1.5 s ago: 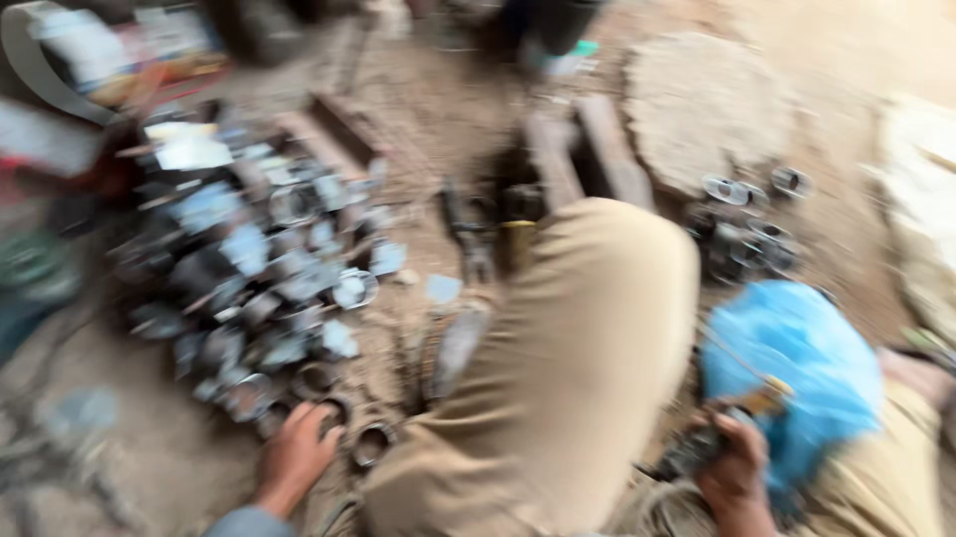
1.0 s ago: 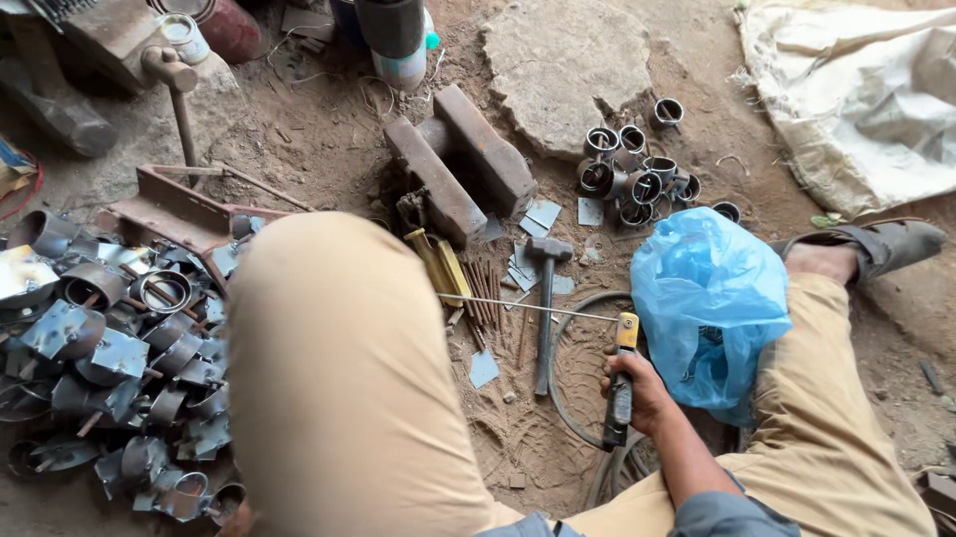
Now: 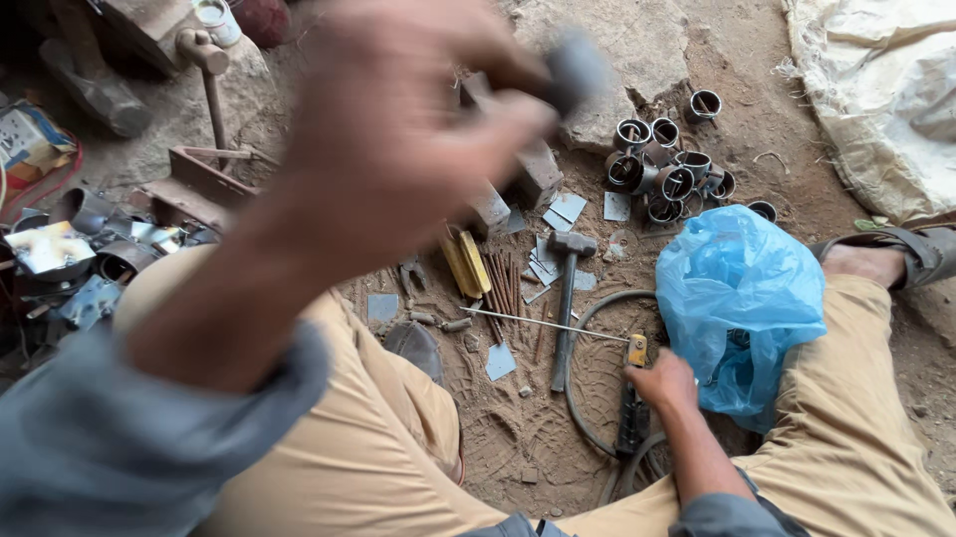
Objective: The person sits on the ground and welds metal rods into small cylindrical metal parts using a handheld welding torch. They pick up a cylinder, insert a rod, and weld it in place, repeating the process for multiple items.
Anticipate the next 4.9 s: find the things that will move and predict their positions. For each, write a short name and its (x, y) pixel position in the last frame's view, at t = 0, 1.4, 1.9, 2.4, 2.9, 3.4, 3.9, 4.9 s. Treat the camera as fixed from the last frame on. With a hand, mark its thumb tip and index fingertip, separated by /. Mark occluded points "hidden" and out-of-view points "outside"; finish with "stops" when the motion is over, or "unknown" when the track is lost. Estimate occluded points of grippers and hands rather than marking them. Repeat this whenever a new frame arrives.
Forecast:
short steel cylinder: (575, 75) (563, 133) (547, 147) (585, 198) (593, 234) (599, 236) (580, 234) (600, 230)
short rusty metal rod: hidden hidden hidden (639, 287) (658, 270) (662, 271) (650, 270) (624, 258)
left hand: (524, 112)/(536, 96) (558, 129)/(564, 132) (542, 140)/(546, 143) (574, 183)/(575, 183) (599, 212)/(594, 208) (601, 213)/(595, 218) (593, 219)/(573, 207) (585, 218)/(598, 198)
right hand: (625, 364)/(661, 345) (511, 287)/(511, 261) (514, 276)/(520, 262) (654, 289)/(658, 288) (722, 302)/(732, 293) (717, 295)/(725, 286) (698, 291)/(700, 291) (659, 291)/(655, 279)

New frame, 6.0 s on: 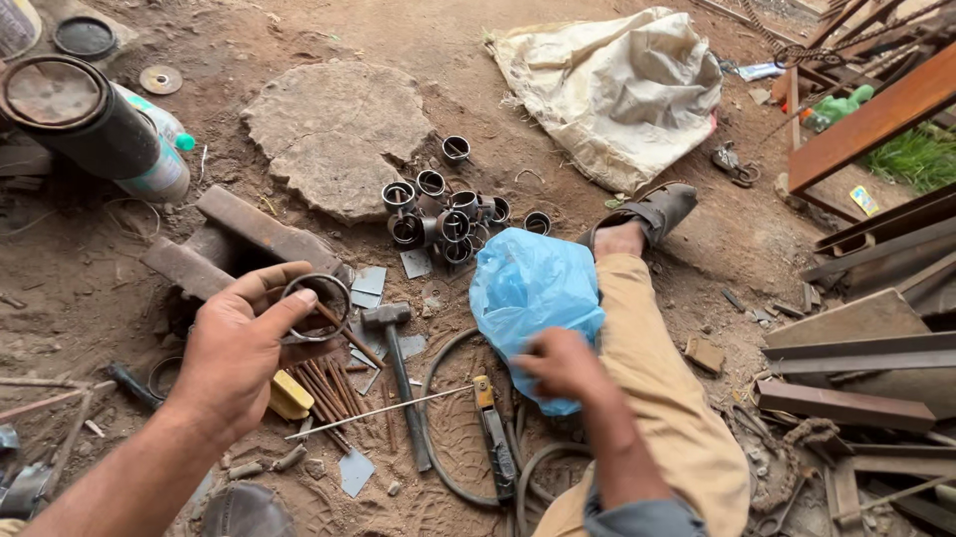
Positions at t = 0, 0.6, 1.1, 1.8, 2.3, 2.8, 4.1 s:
short steel cylinder: (314, 310) (343, 323) (361, 321) (378, 361) (377, 364) (361, 315) (360, 290)
short rusty metal rod: (350, 336) (367, 380) (375, 385) (373, 418) (375, 420) (385, 370) (395, 334)
thin shiny metal ring: hidden hidden hidden (426, 330) (393, 365) (363, 316) (366, 299)
left hand: (309, 292)/(313, 271) (345, 315)/(348, 281) (360, 320)/(357, 279) (385, 365)/(386, 328) (388, 372)/(385, 331) (363, 314)/(356, 275) (347, 290)/(350, 257)
right hand: (511, 362)/(517, 368) (551, 333)/(549, 337) (538, 353)/(561, 354) (442, 342)/(448, 346) (413, 379)/(414, 374) (405, 370)/(408, 364) (415, 355)/(394, 378)

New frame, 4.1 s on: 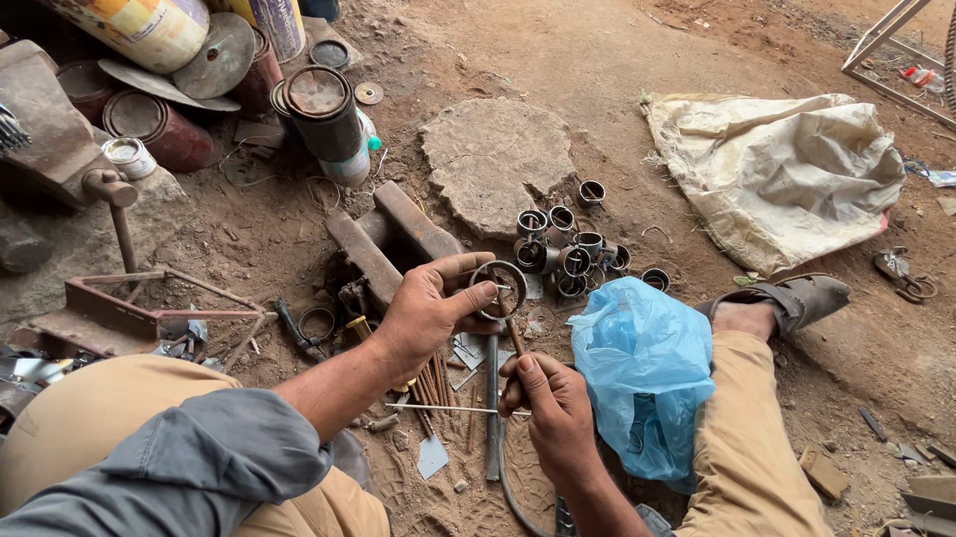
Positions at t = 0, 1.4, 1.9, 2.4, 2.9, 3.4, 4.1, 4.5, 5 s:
right hand: (527, 360)/(502, 375) (542, 359)/(529, 386) (545, 359)/(532, 388) (542, 359)/(529, 386) (544, 358)/(527, 385) (529, 363)/(519, 392) (549, 359)/(540, 394) (549, 358)/(534, 390) (547, 359)/(530, 390)

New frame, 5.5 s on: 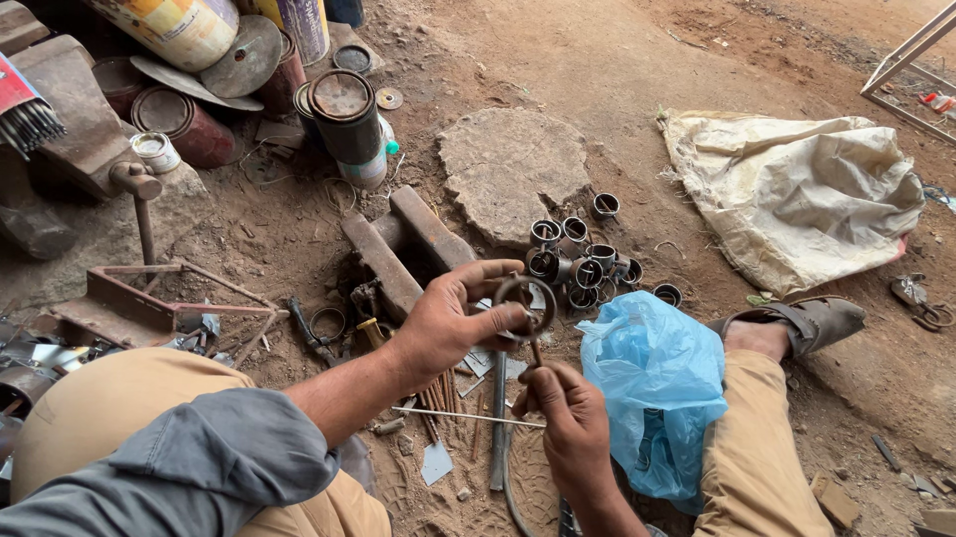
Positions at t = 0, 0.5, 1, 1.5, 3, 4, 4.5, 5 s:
short steel cylinder: (524, 307) (539, 329) (536, 330) (550, 331) (544, 337) stops
short rusty metal rod: (535, 346) (533, 314) (528, 319) (548, 330) (545, 337) stops
thin shiny metal ring: (529, 316) (538, 335) (533, 336) (547, 335) (538, 344) (544, 339) stops
left hand: (519, 310)/(521, 270) (526, 316)/(536, 297) (517, 315)/(521, 289) (505, 319)/(519, 313) (510, 335)/(514, 322) stops
right hand: (538, 374)/(518, 385) (545, 370)/(529, 364) (555, 368)/(558, 353) (587, 356)/(582, 337) (580, 356)/(572, 343) stops

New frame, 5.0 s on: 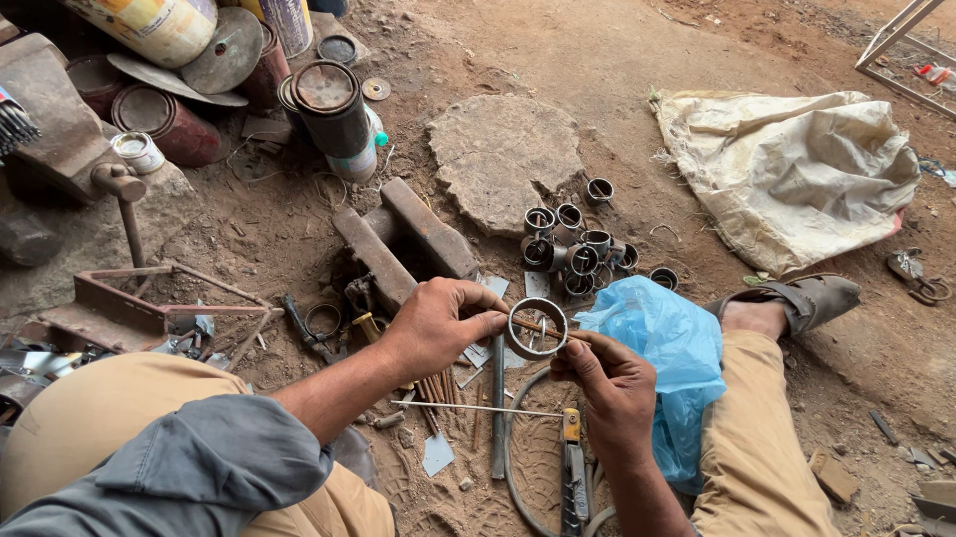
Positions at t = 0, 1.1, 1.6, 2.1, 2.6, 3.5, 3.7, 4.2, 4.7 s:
yellow and black welding electrode holder: (574, 462) (574, 462) (574, 462) (574, 462) (568, 463) (596, 454) (603, 431) (631, 440) (604, 414)
short steel cylinder: (536, 328) (514, 337) (498, 320) (418, 278) (409, 291) stops
short rusty metal rod: (538, 328) (526, 340) (510, 329) (426, 275) (415, 288) stops
thin shiny metal ring: (541, 330) (516, 339) (500, 323) (420, 278) (407, 289) stops
left hand: (504, 321)/(505, 317) (506, 369)/(499, 331) (492, 355)/(486, 330) (427, 301)/(414, 279) (409, 313)/(401, 291) (343, 247)/(360, 241) (333, 256)/(329, 246) (403, 323)/(402, 261) (404, 304)/(410, 263)
right hand: (575, 349)/(565, 337) (550, 355)/(544, 339) (549, 353)/(551, 331) (564, 412)/(576, 406) (560, 455)/(596, 469) (608, 444)/(611, 446) (626, 405)/(612, 409) (664, 410)/(641, 403) (603, 417)/(616, 394)

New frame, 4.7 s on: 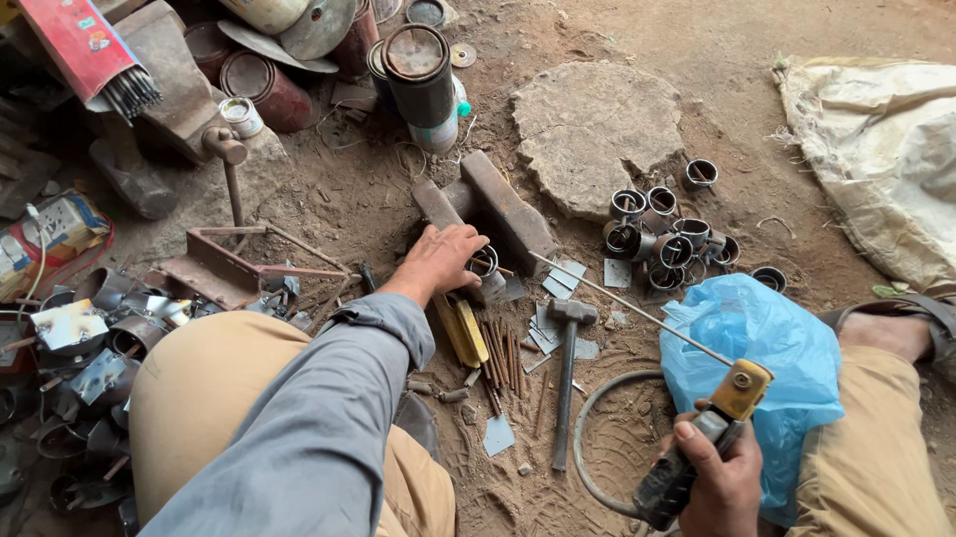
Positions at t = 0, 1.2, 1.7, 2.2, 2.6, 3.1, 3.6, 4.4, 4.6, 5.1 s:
yellow and black welding electrode holder: (707, 439) (657, 429) (660, 426) (661, 420) (657, 421) (673, 419) (654, 415) (651, 417) (672, 412) (650, 412)
left hand: (477, 282)/(486, 240) (471, 282)/(475, 261) (469, 272)/(474, 252) (469, 282)/(474, 262) stops
right hand: (686, 428)/(703, 404) (628, 427)/(651, 409) (628, 428)/(650, 414) (635, 422)/(656, 403) (629, 423)/(649, 410) (642, 420)/(668, 407) (630, 423)/(653, 405) (622, 426)/(649, 412) (642, 419)/(668, 408) (623, 423)/(651, 404)

